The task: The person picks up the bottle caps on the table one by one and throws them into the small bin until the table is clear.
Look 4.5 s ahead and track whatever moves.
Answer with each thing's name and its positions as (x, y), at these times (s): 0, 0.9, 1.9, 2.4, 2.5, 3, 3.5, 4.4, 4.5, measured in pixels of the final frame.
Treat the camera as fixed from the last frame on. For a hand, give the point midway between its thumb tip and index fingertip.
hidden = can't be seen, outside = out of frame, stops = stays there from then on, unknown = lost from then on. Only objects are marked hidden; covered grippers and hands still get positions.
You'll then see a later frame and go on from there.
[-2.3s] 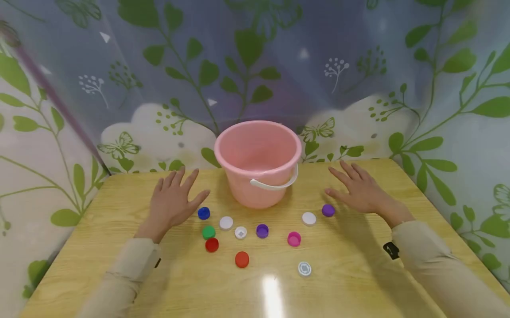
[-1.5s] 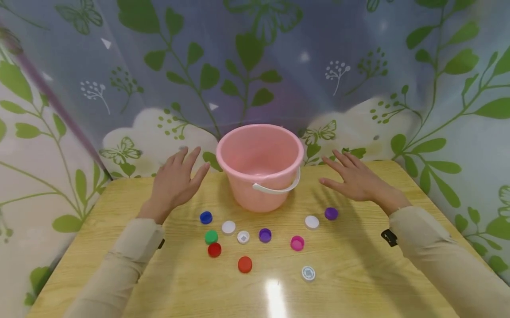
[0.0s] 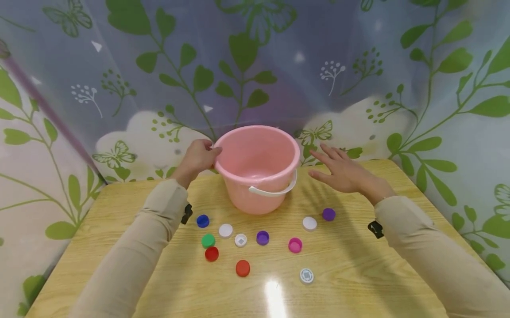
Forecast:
purple bottle cap: (328, 215) (328, 215) (329, 215) (333, 193) (332, 183) (319, 140) (276, 133) (256, 146) (256, 146)

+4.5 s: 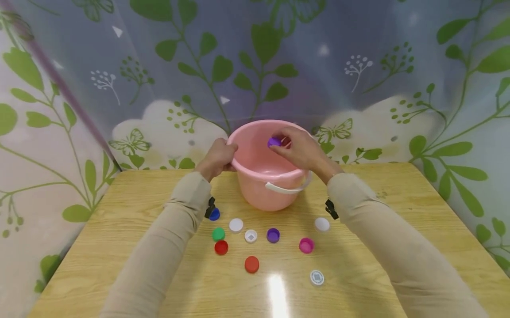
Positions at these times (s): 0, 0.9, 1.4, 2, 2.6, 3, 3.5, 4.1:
plain white bottle cap: (322, 223) (322, 223) (322, 223) (322, 223) (323, 223) (323, 225) (325, 222) (339, 179)
right hand: (269, 145) (277, 137) (295, 138) (325, 202) (318, 222) (317, 224) (319, 221) (332, 179)

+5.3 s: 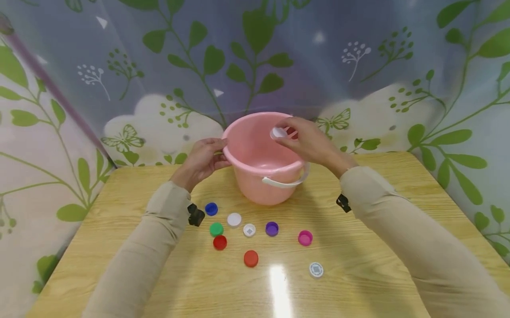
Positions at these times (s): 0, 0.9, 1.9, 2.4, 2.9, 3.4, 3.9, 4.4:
right hand: (274, 136) (269, 141) (301, 146) (317, 186) (305, 229) (301, 237) (301, 238) (301, 226)

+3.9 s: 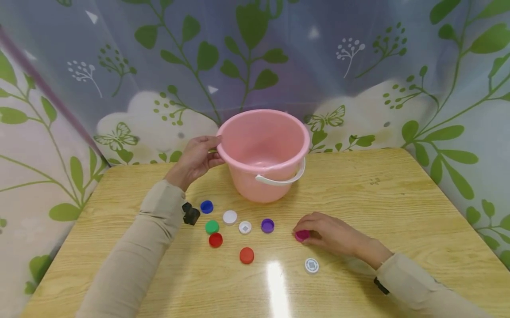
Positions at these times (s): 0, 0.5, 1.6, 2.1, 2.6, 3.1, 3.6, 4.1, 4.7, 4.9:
magenta bottle cap: (302, 235) (301, 224) (289, 128) (273, 126) (271, 130) (268, 163) stops
right hand: (296, 234) (296, 223) (283, 131) (268, 129) (267, 134) (269, 129) (282, 134) (305, 197) (305, 262) (305, 266)

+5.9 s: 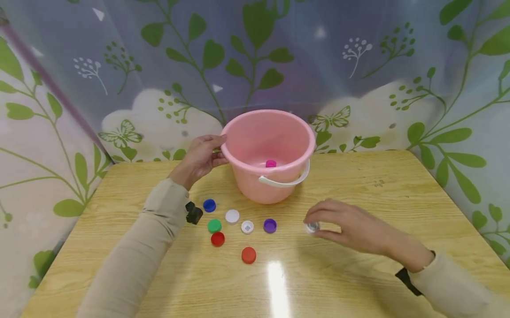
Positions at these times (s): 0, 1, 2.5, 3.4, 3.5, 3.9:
white bottle cap with gray print: (312, 227) (276, 129) hidden hidden hidden hidden
left hand: (230, 139) (230, 139) (230, 139) (229, 139) (228, 140) (211, 163)
right hand: (306, 227) (271, 133) (301, 118) (303, 133) stops

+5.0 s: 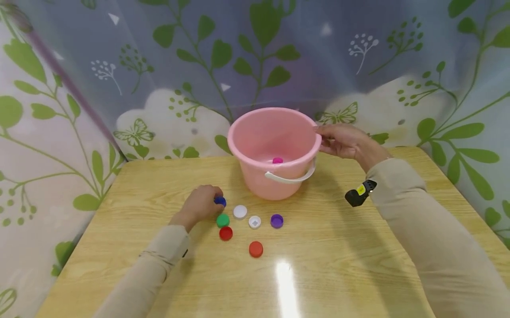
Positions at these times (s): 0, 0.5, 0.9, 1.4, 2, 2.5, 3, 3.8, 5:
blue bottle cap: (220, 201) (216, 190) (206, 140) (254, 129) (266, 142) hidden hidden hidden hidden
left hand: (225, 200) (222, 187) (214, 140) (259, 130) (273, 143) (270, 138) (258, 121) (226, 201) (227, 225)

